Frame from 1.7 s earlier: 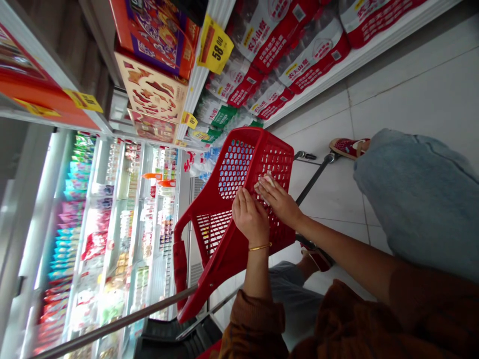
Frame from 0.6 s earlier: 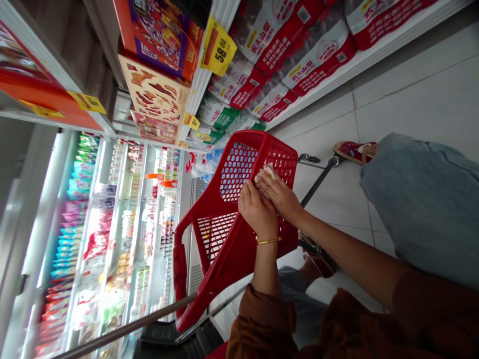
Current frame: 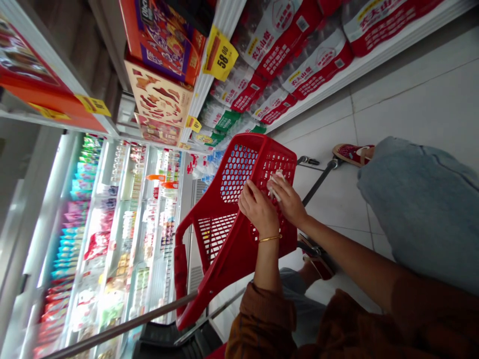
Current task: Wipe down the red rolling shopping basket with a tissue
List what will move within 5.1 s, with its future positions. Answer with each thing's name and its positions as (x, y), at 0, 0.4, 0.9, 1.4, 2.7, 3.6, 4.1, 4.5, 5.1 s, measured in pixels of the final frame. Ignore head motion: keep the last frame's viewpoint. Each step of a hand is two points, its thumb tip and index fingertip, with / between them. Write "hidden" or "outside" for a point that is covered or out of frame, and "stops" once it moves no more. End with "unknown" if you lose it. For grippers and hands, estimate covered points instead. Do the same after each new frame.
red rolling shopping basket: (237, 222) (237, 219) (238, 219) (239, 218) (238, 216) (238, 215) (237, 214) stops
white tissue: (276, 182) (275, 181) (284, 184) (279, 179) (276, 169) (272, 170) (279, 174) (280, 179) (264, 168)
left hand: (260, 192)/(248, 179) (267, 195)/(260, 181) (267, 195)/(265, 182) (274, 196)/(273, 181) (273, 191)/(273, 180) (270, 191)/(270, 178) (268, 192)/(267, 178) (267, 190)/(266, 176) (259, 189)/(257, 175)
right hand: (275, 194)/(269, 180) (273, 194)/(267, 180) (284, 195)/(278, 183) (277, 193)/(272, 180) (272, 182)/(268, 168) (270, 181)/(265, 167) (279, 183)/(272, 171) (282, 184)/(275, 171) (264, 180)/(256, 168)

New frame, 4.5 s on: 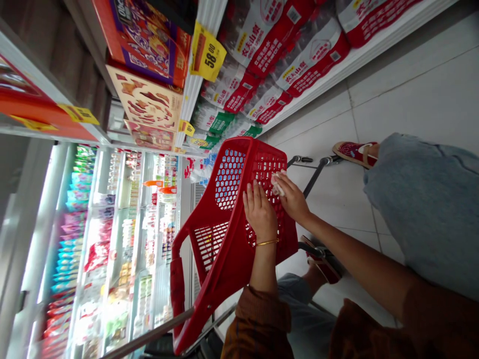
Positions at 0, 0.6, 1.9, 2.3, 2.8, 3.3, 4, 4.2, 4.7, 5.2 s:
red rolling shopping basket: (233, 225) (231, 224) (222, 236) (220, 241) (220, 253) (218, 259) (222, 255) (220, 251) stops
white tissue: (278, 184) (260, 174) (246, 156) (250, 167) (256, 187) (264, 201) (272, 212) (273, 210) (295, 205) (284, 198)
left hand: (264, 198)/(263, 182) (256, 197)/(253, 182) (249, 190)/(241, 180) (249, 198)/(243, 189) (254, 216)/(248, 206) (260, 228)/(252, 216) (267, 226)/(261, 209) (267, 223)/(262, 207) (272, 220)/(263, 204) (277, 212)/(272, 192)
right hand: (281, 189)/(273, 176) (261, 186)/(251, 174) (250, 168)/(238, 164) (247, 178)/(243, 176) (253, 198)/(250, 191) (262, 209)/(254, 201) (275, 224)/(257, 211) (280, 222)/(256, 214) (311, 206)/(284, 203) (285, 213)/(271, 202)

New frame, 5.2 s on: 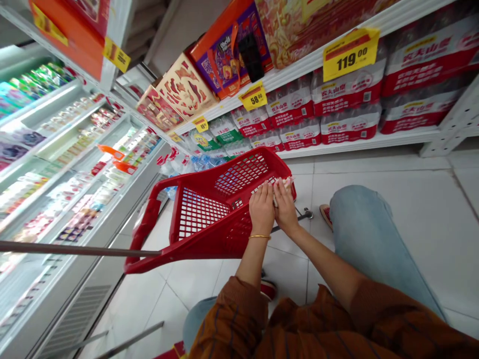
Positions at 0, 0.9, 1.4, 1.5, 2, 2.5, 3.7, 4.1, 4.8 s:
red rolling shopping basket: (217, 211) (230, 204) (239, 198) (241, 198) (251, 192) (252, 192) (249, 194) (248, 194) (256, 190)
white tissue: (281, 186) (281, 193) (283, 187) (283, 187) (279, 184) (279, 192) (282, 193) (284, 198) (290, 176)
left hand: (271, 197)/(273, 184) (270, 191)/(268, 180) (271, 190)/(268, 179) (270, 190)/(267, 179) (273, 188)/(270, 175) (275, 187)/(270, 175) (276, 191)/(272, 178) (275, 190)/(270, 179) (277, 185)/(272, 173)
right hand: (274, 200)/(276, 184) (280, 203)/(277, 190) (273, 195)/(279, 180) (274, 194)/(280, 180) (269, 195)/(271, 182) (270, 201)/(271, 189) (269, 201)/(271, 189) (276, 206)/(279, 193) (279, 187)/(286, 172)

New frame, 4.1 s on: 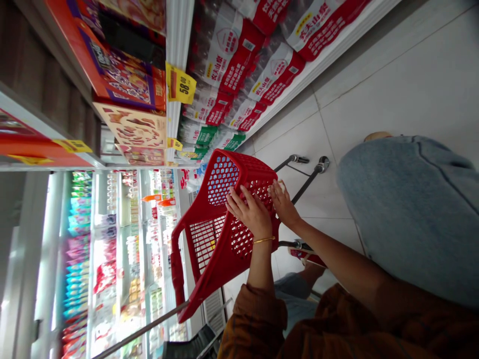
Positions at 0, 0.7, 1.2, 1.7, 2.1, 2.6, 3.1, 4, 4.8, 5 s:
red rolling shopping basket: (223, 224) (224, 222) (224, 224) (224, 222) (224, 223) (224, 222) (222, 219) (219, 213) (214, 211) (215, 209)
white tissue: (279, 186) (257, 176) (269, 179) (257, 175) (255, 171) (269, 174) (276, 179) (257, 174) (256, 177) (255, 173)
left hand: (255, 196)/(243, 186) (248, 196)/(235, 184) (243, 192)/(238, 181) (244, 188)/(238, 174) (246, 190)/(242, 175) (246, 187)/(241, 175) (244, 187)/(241, 176) (247, 195)/(245, 184) (246, 199)/(244, 190) (248, 202)/(246, 192)
right hand: (275, 199)/(269, 186) (253, 195)/(245, 179) (264, 193)/(256, 180) (262, 186)/(254, 169) (251, 187)/(240, 171) (265, 187)/(258, 171) (277, 187)/(271, 174) (250, 192)/(239, 175) (261, 183)/(249, 171) (250, 190)/(238, 176)

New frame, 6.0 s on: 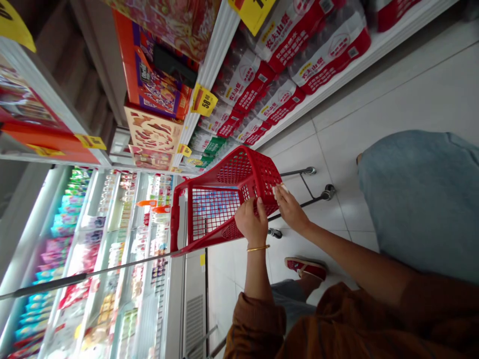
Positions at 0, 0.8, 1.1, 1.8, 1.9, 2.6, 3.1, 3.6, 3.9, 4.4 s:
red rolling shopping basket: (227, 199) (232, 192) (230, 192) (229, 195) (229, 196) (224, 200) (218, 208) (217, 211) (218, 211) (215, 214)
white tissue: (281, 188) (280, 187) (285, 189) (285, 189) (283, 188) (274, 186) (273, 198) (262, 196) (262, 191) (258, 193)
left hand: (258, 201)/(255, 197) (265, 192)/(261, 178) (262, 194)/(259, 178) (261, 196)/(260, 180) (262, 196)/(260, 180) (264, 200)/(261, 186) (260, 213)/(258, 198) (260, 218)/(259, 203) (260, 218)/(259, 205) (259, 224)/(257, 211)
right hand: (280, 202)/(274, 187) (275, 201)/(271, 186) (284, 201)/(279, 186) (285, 199)/(279, 184) (282, 198)/(275, 184) (274, 199)/(267, 184) (278, 204)/(269, 189) (265, 216)/(256, 205) (262, 206)/(252, 193) (264, 203)/(250, 192)

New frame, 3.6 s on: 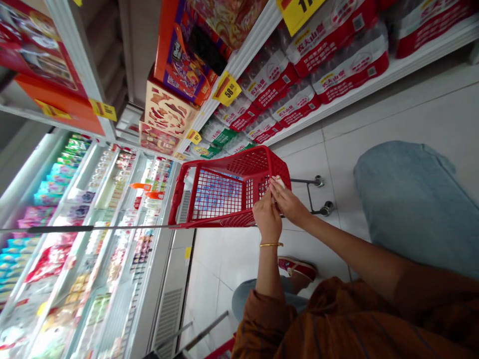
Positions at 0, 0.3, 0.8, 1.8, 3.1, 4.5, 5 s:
red rolling shopping basket: (231, 189) (231, 190) (228, 193) (219, 202) (224, 204) (223, 206) (220, 207)
white tissue: (276, 182) (276, 178) (273, 178) (261, 179) (258, 174) hidden hidden
left hand: (272, 201)/(271, 188) (271, 201)/(270, 190) (269, 207)/(268, 196) (261, 214)/(261, 204) (261, 207)/(260, 197) (262, 208)/(262, 197) unknown
right hand: (275, 201)/(271, 187) (274, 192)/(267, 178) (277, 189)/(265, 176) (262, 192)/(255, 190) (251, 177)/(255, 173) unknown

